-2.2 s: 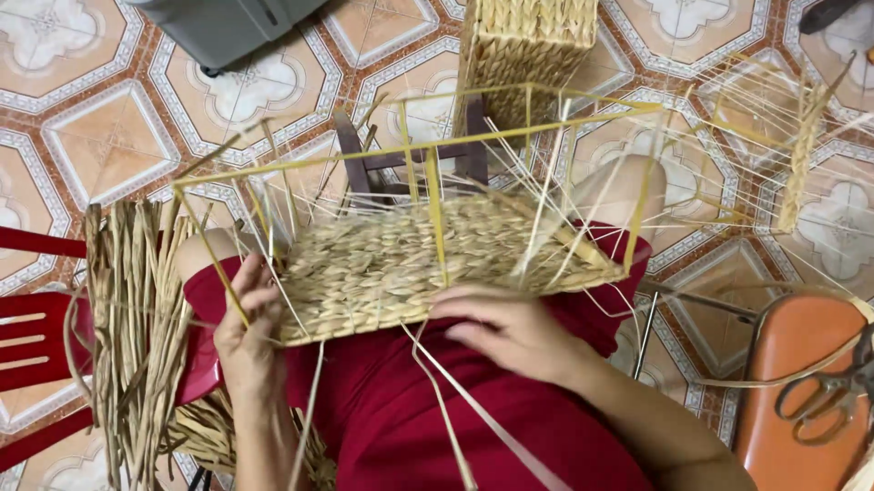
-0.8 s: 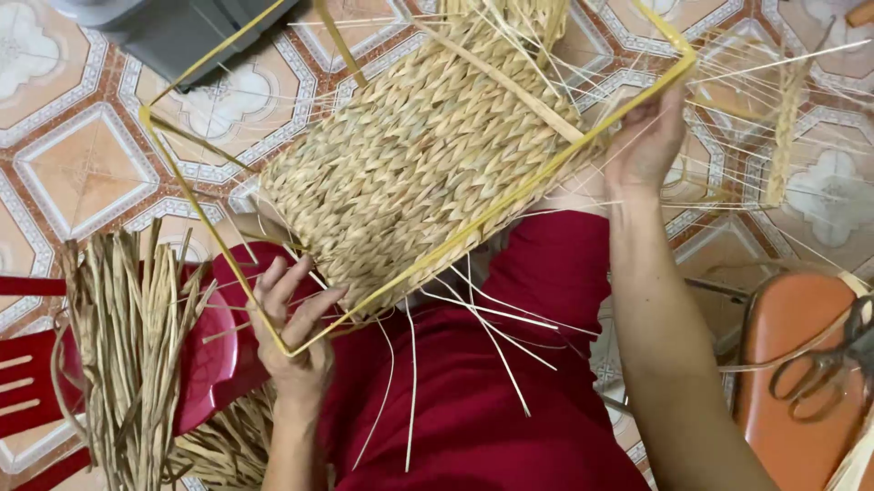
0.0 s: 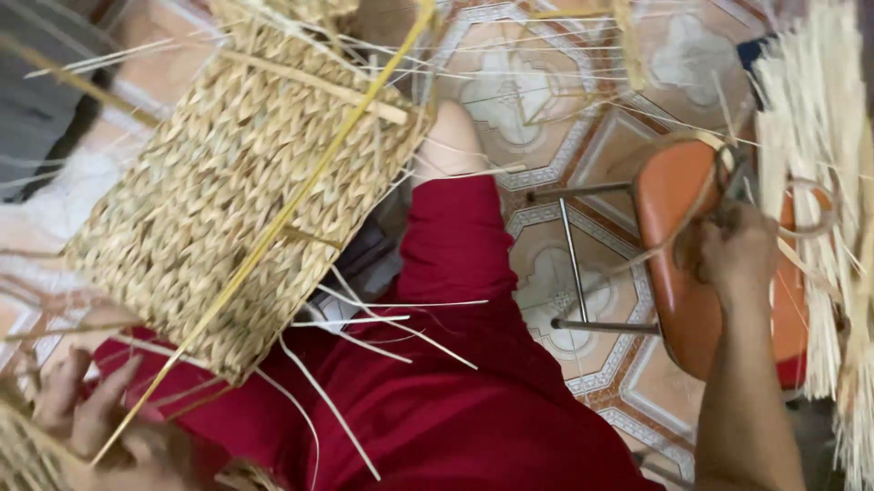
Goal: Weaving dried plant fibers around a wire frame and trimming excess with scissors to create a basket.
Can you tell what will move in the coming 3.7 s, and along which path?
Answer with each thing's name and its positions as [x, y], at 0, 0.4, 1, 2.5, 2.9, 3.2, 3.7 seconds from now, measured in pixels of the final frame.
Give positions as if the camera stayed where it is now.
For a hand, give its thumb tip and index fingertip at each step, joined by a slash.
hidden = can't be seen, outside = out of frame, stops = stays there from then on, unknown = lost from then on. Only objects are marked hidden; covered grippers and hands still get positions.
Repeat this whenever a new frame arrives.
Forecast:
woven basket with yellow wire frame: [246, 198] [270, 206] [272, 212] [274, 183] [266, 193] [268, 193] [260, 189]
metal scissors: [727, 198] [730, 220] [611, 234] [443, 158] [456, 157] [444, 159] [435, 157]
long flat dried fiber strip: [317, 85] [322, 97] [328, 101] [247, 114] [380, 98] [403, 101] [405, 99]
left hand: [121, 408]/[130, 380] [163, 405]/[171, 380] outside [392, 104]/[378, 102] [374, 122]/[369, 115] [393, 141]/[380, 144] [397, 132]/[392, 134]
right hand: [710, 227]/[728, 215] [716, 239]/[743, 226] [606, 238]/[620, 198] [466, 197]/[458, 154] [475, 202]/[471, 158] [465, 206]/[458, 155] [459, 198]/[446, 150]

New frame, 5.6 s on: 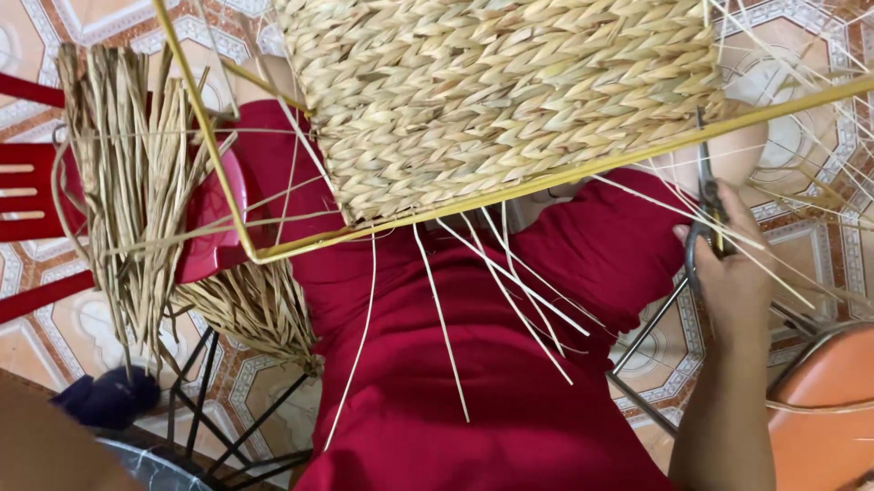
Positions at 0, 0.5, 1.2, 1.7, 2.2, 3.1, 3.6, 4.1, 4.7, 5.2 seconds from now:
woven basket with yellow wire frame: [505, 75] [505, 75] [496, 68] [493, 70] [491, 64] [435, 69] [435, 69] [483, 67] [482, 70] [482, 76]
metal scissors: [709, 202] [731, 319] [526, 221] [507, 210] [500, 201] [496, 195] [501, 197] [523, 207] [555, 251] [538, 193]
right hand: [679, 230]/[716, 181] [737, 354]/[724, 291] [542, 267]/[537, 204] [521, 256]/[518, 195] [513, 247]/[510, 188] [514, 239]/[507, 185] [517, 243]/[509, 189] [527, 254]/[532, 200] [565, 296]/[565, 239] [544, 232]/[553, 177]

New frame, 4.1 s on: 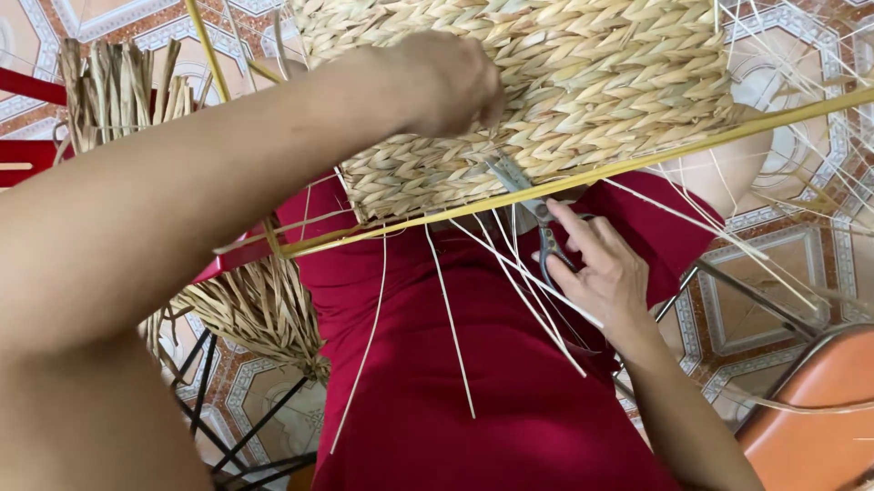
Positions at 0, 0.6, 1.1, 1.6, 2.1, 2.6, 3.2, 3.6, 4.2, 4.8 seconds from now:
woven basket with yellow wire frame: [512, 75] [506, 79] [506, 84] [513, 74] [540, 28] [482, 3] [484, 8] [492, 4] [475, 17] [473, 24]
metal scissors: [541, 213] [573, 256] [556, 199] [621, 251] outside [809, 153] [777, 166] [781, 176] [639, 60] [624, 37]
left hand: [470, 128]/[486, 120] [506, 129]/[482, 123] [507, 139]/[493, 129] outside outside outside outside outside outside outside
right hand: [544, 259]/[551, 206] [583, 300]/[584, 243] [561, 237]/[572, 183] [603, 283]/[635, 230] [855, 167]/outside [754, 166]/[791, 135] [721, 184]/[754, 156] [736, 188]/[757, 165] [622, 110]/[665, 54] [611, 91]/[650, 38]

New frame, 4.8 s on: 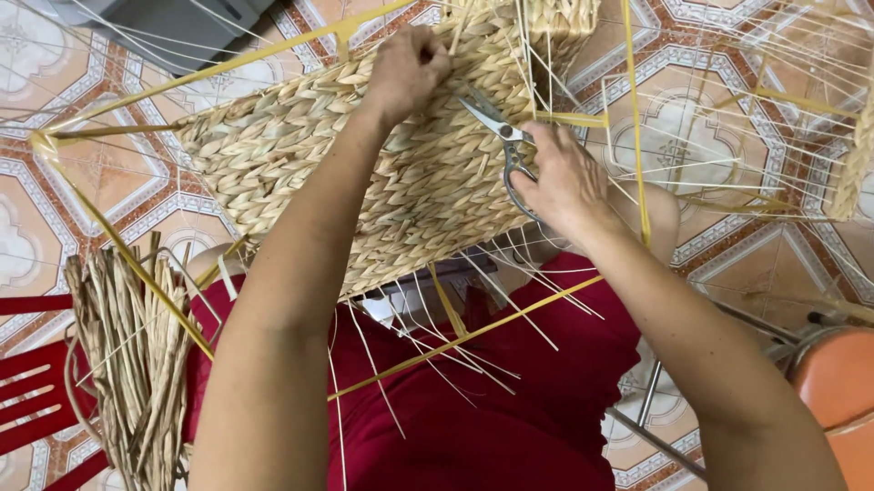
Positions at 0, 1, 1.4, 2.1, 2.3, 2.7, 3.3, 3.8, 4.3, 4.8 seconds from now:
woven basket with yellow wire frame: [382, 157] [377, 154] [381, 151] [383, 150] [377, 150] [364, 173] [364, 173] [399, 168] stops
metal scissors: [508, 134] [500, 111] [492, 98] [486, 95] [485, 96] [470, 117] [428, 126] [415, 121] [414, 121] [412, 136]
left hand: [443, 60]/[442, 67] [396, 75]/[387, 58] [419, 42]/[414, 42] [424, 49]/[427, 55] [427, 44]/[429, 51] [415, 197]/[408, 196] [153, 207]/[123, 166] [324, 99]/[303, 81] [336, 94]/[323, 86] [320, 82]/[301, 78]
right hand: [514, 177]/[531, 128] [503, 156]/[519, 108] [498, 144]/[512, 91] [494, 142]/[508, 88] [492, 138]/[503, 89] [486, 158]/[490, 107] [454, 162]/[446, 113] [440, 161]/[430, 108] [437, 162]/[427, 107] [439, 168]/[427, 125]

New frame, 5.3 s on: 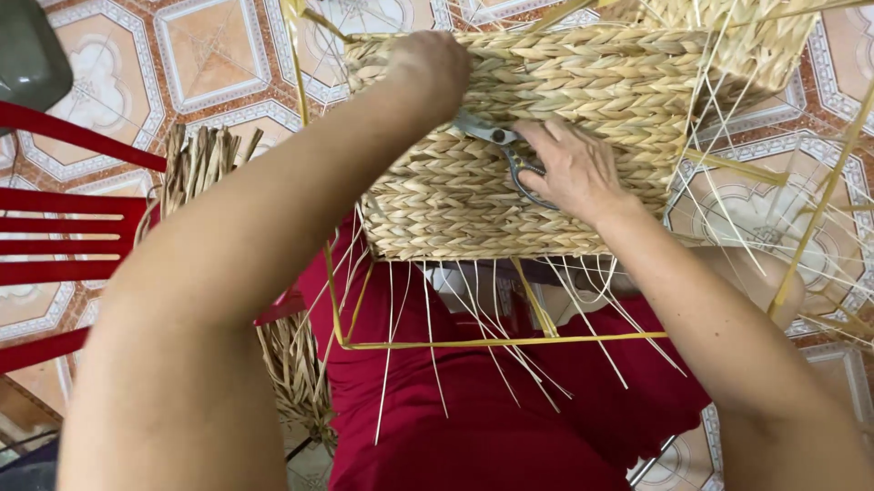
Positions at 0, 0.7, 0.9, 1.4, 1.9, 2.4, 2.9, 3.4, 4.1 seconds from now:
metal scissors: [501, 136] [466, 136] [461, 135] [472, 141] [441, 135] [511, 144] [495, 160] [496, 171] [543, 147]
left hand: [440, 95]/[436, 64] [436, 93]/[430, 68] [443, 90]/[434, 57] [411, 128]/[410, 103] [400, 121]/[396, 93] [442, 134]/[441, 113] [437, 142]/[437, 122] [449, 94]/[450, 82] [240, 147]/[241, 134]
right hand: [524, 175]/[522, 128] [489, 173]/[479, 123] [486, 172]/[475, 125] [498, 177]/[490, 131] [465, 170]/[451, 122] [535, 175]/[522, 134] [523, 190]/[509, 146] [521, 198]/[504, 161] [564, 181]/[551, 135]

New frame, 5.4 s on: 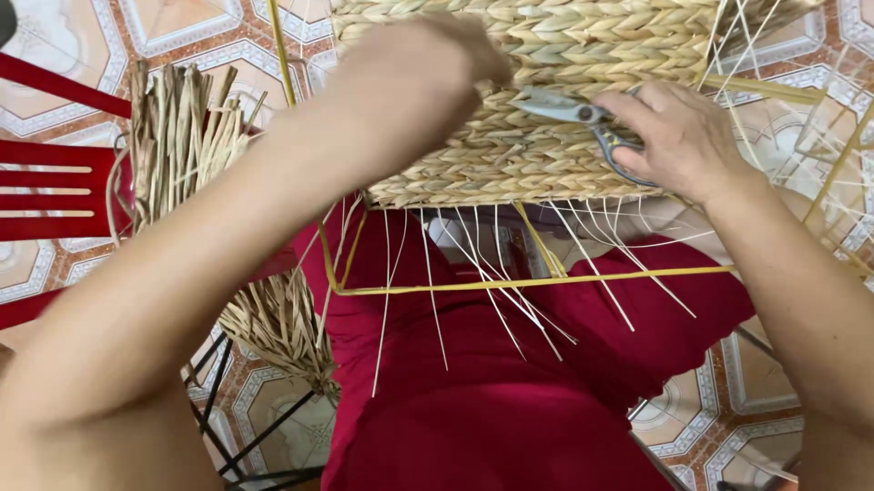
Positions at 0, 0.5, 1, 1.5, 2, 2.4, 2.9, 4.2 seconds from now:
metal scissors: [589, 115] [541, 146] [497, 152] [581, 131] [548, 139] [546, 146] [539, 144] [553, 151]
left hand: [471, 94]/[489, 72] [454, 150]/[457, 124] [461, 125]/[465, 97] [468, 113]/[467, 85] [479, 125]/[480, 88] [478, 115]/[483, 84] [483, 105]/[487, 72] [453, 125]/[449, 102]
right hand: [614, 151]/[601, 104] [577, 175]/[549, 129] [534, 180]/[504, 140] [608, 165]/[589, 118] [583, 170]/[558, 126] [575, 179]/[553, 133] [569, 176]/[550, 131] [588, 178]/[562, 133]

